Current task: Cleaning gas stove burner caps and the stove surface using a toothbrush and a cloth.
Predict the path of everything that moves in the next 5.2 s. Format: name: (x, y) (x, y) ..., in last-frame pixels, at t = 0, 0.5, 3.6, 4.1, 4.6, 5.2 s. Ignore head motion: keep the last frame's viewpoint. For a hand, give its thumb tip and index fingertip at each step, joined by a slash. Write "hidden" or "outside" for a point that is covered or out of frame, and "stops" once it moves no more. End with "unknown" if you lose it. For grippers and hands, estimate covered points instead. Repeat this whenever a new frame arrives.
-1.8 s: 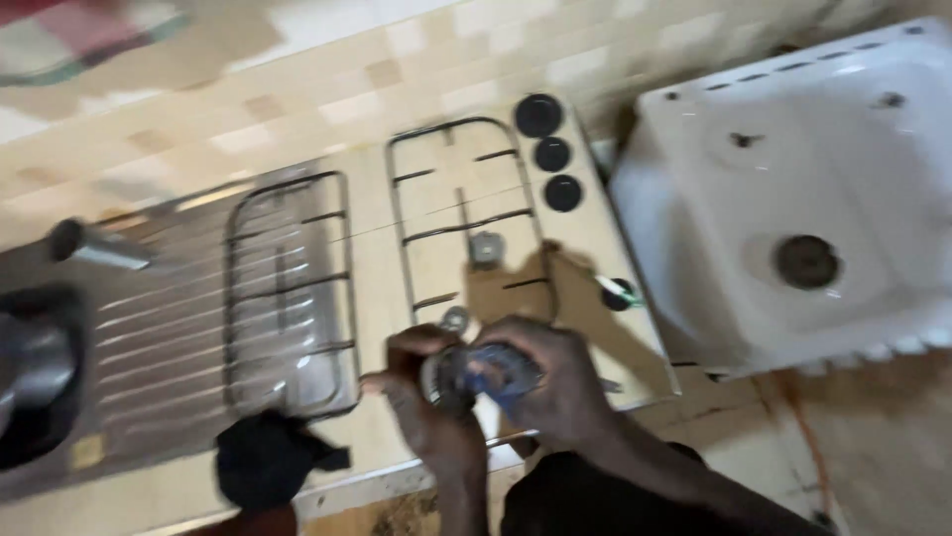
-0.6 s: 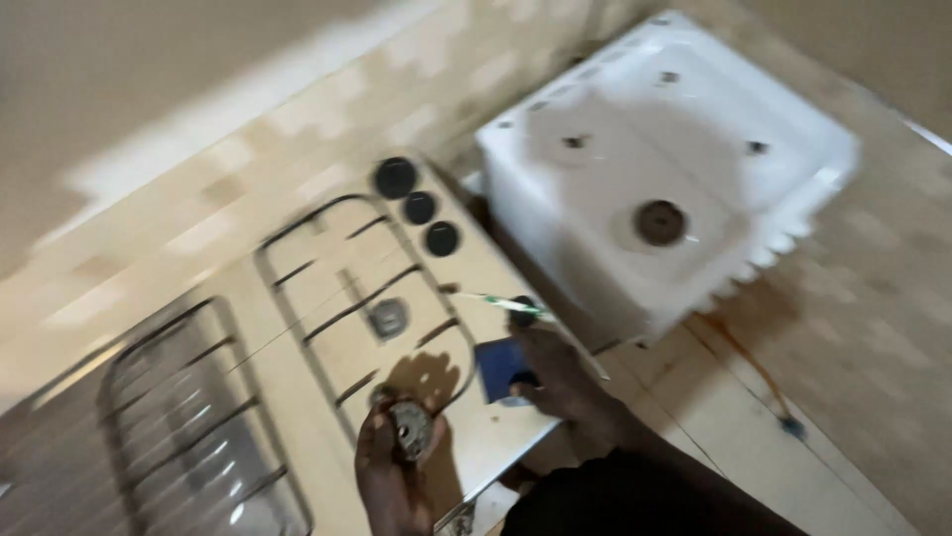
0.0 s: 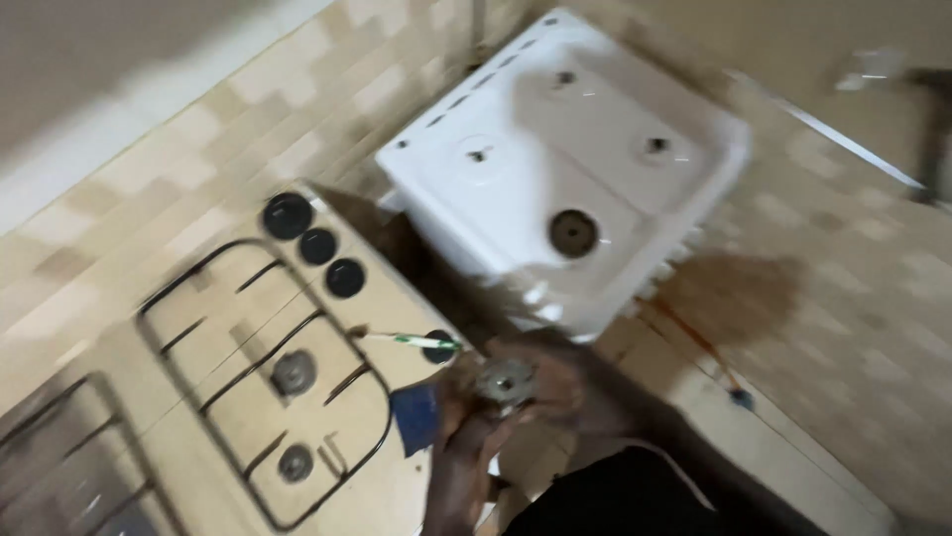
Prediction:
medium round metal burner head: (506, 383) (639, 282) (583, 69) (579, 76) stops
dark blue scouring cloth: (415, 417) (415, 417) (415, 417) (415, 417) (415, 417) (427, 388)
left hand: (499, 407)/(483, 353) (628, 293)/(579, 266) unknown
right hand: (518, 418)/(500, 343) (646, 304)/(599, 259) (590, 97)/(562, 63) (670, 134)/(681, 162) (469, 299)/(502, 304) (433, 407)/(429, 390)

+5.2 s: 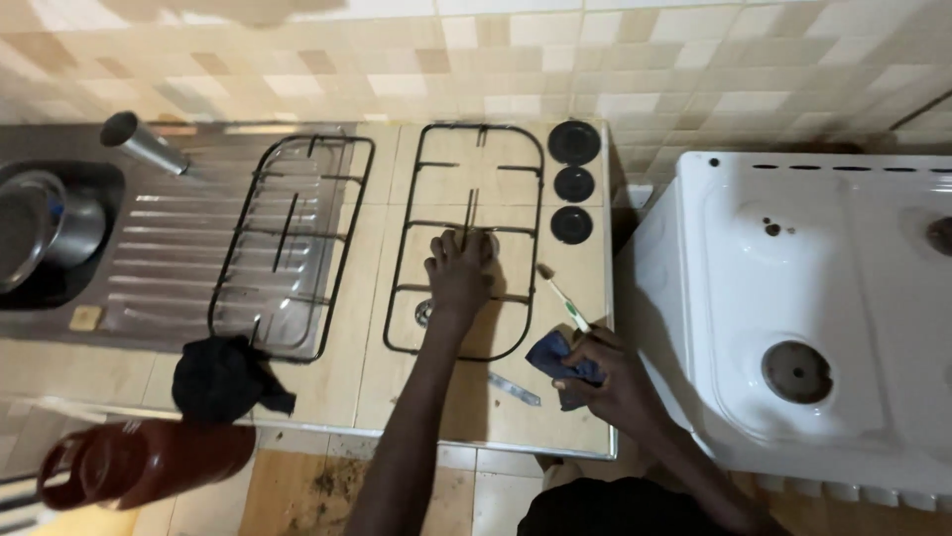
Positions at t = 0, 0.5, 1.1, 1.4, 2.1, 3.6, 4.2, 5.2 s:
medium round metal burner head: (479, 247) (488, 265) (508, 336) (532, 381) (550, 383) (556, 357) (541, 367) (544, 380)
dark blue scouring cloth: (562, 362) (626, 383) (636, 369) (607, 355) (609, 377) (590, 358) (583, 364) (634, 349)
left hand: (487, 282)/(479, 242) (492, 279)/(493, 267) (533, 330)/(502, 315) (525, 361)/(519, 348) (507, 359)/(539, 351) (508, 348)/(550, 322) (514, 360)/(538, 334) (576, 383)/(545, 382)
right hand: (556, 380)/(565, 365) (614, 382)/(637, 379) (637, 374)/(652, 362) (611, 359)/(618, 346) (605, 377)/(613, 363) (577, 363)/(569, 352) (569, 345)/(567, 337) (612, 343)/(606, 332)

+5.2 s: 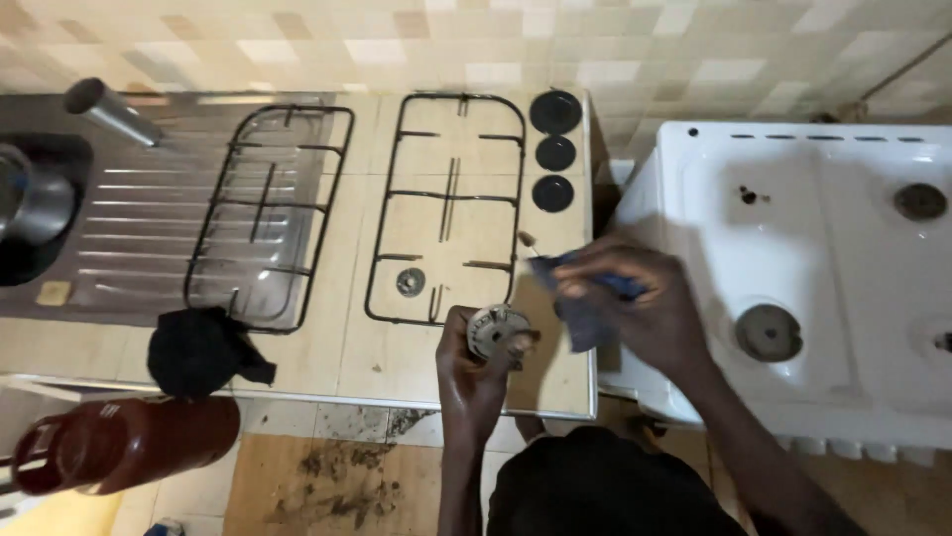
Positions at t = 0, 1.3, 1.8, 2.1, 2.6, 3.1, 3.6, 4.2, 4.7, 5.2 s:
medium round metal burner head: (498, 333) (487, 317) (487, 316) (483, 333) (482, 328) (481, 335) (487, 324) (465, 381) (483, 349) (499, 352)
dark blue scouring cloth: (583, 298) (529, 353) (501, 310) (498, 336) (511, 353) (472, 317) (500, 330) (540, 306) (543, 313) (515, 325)
left hand: (530, 336)/(500, 337) (443, 317)/(481, 290) (451, 311)/(492, 291) (443, 315)/(485, 304) (442, 311)/(480, 302) (453, 309)/(487, 316) (441, 294)/(478, 307) (452, 324)/(469, 342) (466, 328)/(475, 293) (466, 309)/(515, 317)
right hand: (560, 291)/(555, 281) (495, 351)/(489, 337) (505, 341)/(497, 331) (499, 358)/(485, 348) (493, 355)/(483, 349) (479, 334)/(472, 322) (517, 345)/(504, 332) (517, 278)/(511, 271) (545, 346)/(539, 343) (492, 304)/(491, 301)

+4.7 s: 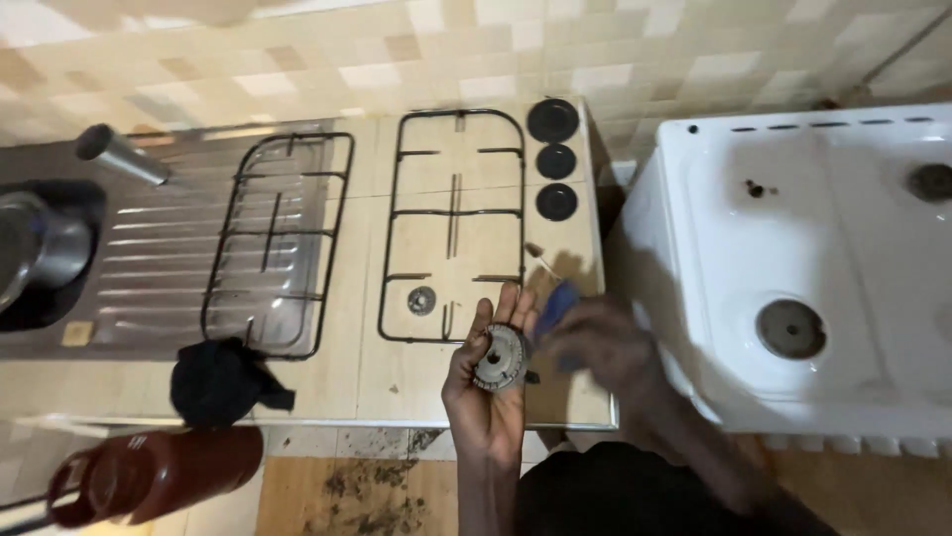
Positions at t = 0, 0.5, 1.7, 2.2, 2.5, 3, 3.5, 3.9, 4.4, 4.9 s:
medium round metal burner head: (498, 357) (514, 360) (485, 354) (480, 361) (482, 334) (486, 355) (503, 345) (496, 351) (498, 368) (438, 373)
dark blue scouring cloth: (556, 317) (526, 334) (507, 374) (538, 385) (512, 336) (598, 356) (543, 352) (526, 370) (541, 396) (554, 363)
left hand: (480, 338)/(487, 301) (478, 319)/(528, 323) (457, 331)/(502, 317) (426, 335)/(481, 329) (454, 323)/(489, 312) (437, 330)/(472, 324) (464, 323)/(489, 301) (464, 326)/(500, 322) (453, 334)/(483, 351) (378, 355)/(435, 337)
right hand: (561, 351)/(554, 348) (504, 313)/(503, 309) (489, 354)/(492, 361) (511, 346)/(510, 349) (500, 335)/(503, 336) (573, 325)/(557, 324) (528, 348)/(521, 322) (509, 353)/(503, 346) (512, 386)/(503, 376) (532, 349)/(525, 345)

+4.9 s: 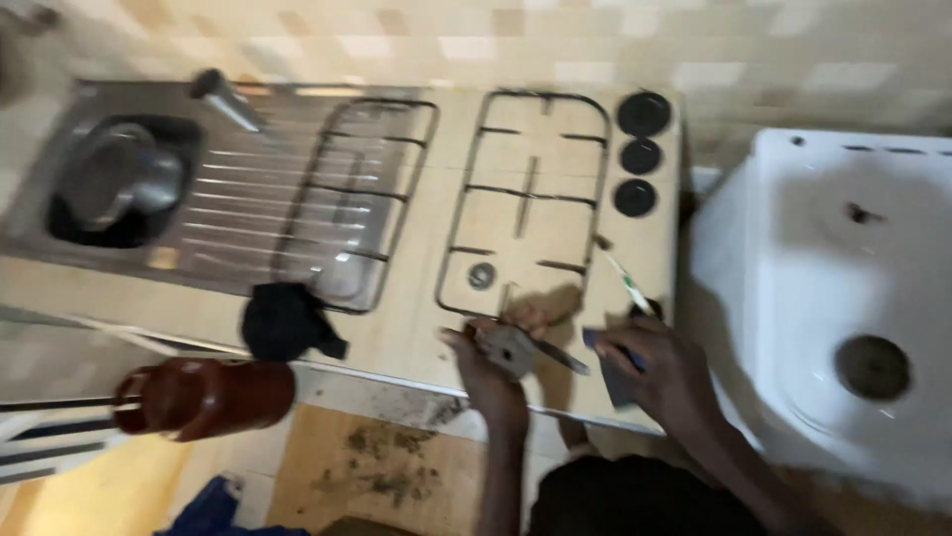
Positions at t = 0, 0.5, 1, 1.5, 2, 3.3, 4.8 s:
medium round metal burner head: (506, 351) (585, 330) (871, 361) (926, 303) (905, 275) (850, 217) (856, 216)
dark blue scouring cloth: (616, 365) (621, 328) stops
left hand: (452, 323)/(507, 316) (522, 293)/(582, 277) (844, 315)/(848, 289) outside/(884, 292) outside/(908, 250) (865, 244)/(871, 190) (848, 239)/(845, 188)
right hand: (601, 346)/(593, 341) (685, 344)/(683, 301) (866, 397)/(875, 322) outside outside/(927, 271) (878, 216)/(874, 210) outside

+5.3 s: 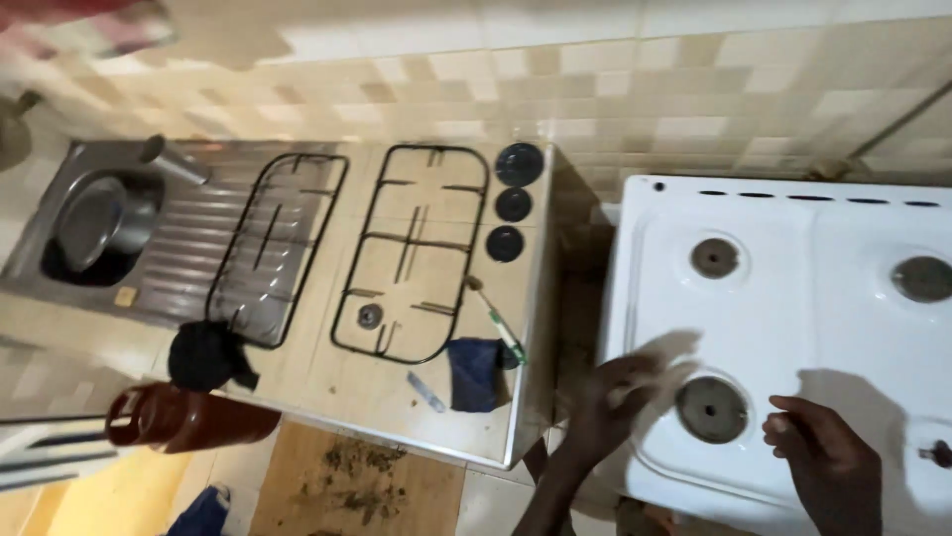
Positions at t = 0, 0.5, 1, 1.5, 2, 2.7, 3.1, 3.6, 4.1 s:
small round metal burner head: (369, 316) (369, 316) (375, 321) (342, 347) (395, 349) (372, 343) (367, 356) (386, 367) (385, 386)
dark blue scouring cloth: (476, 372) (466, 372) (467, 367) (540, 363) (399, 382) (407, 347) (446, 337) (415, 385) (401, 414)
left hand: (637, 385)/(645, 362) (353, 328)/(339, 310) (385, 323)/(365, 312) (325, 343)/(339, 318) (377, 345)/(405, 316) (356, 344)/(378, 328) (332, 349)/(363, 344) (366, 355)/(415, 363) (348, 380)/(381, 335)
right hand: (774, 422)/(773, 404) (459, 407)/(462, 354) (467, 362)/(474, 358) (550, 356)/(550, 332) (384, 371)/(385, 363) (401, 336)/(405, 330) (440, 353)/(434, 344) (400, 377)/(400, 362) (373, 401)/(381, 399)

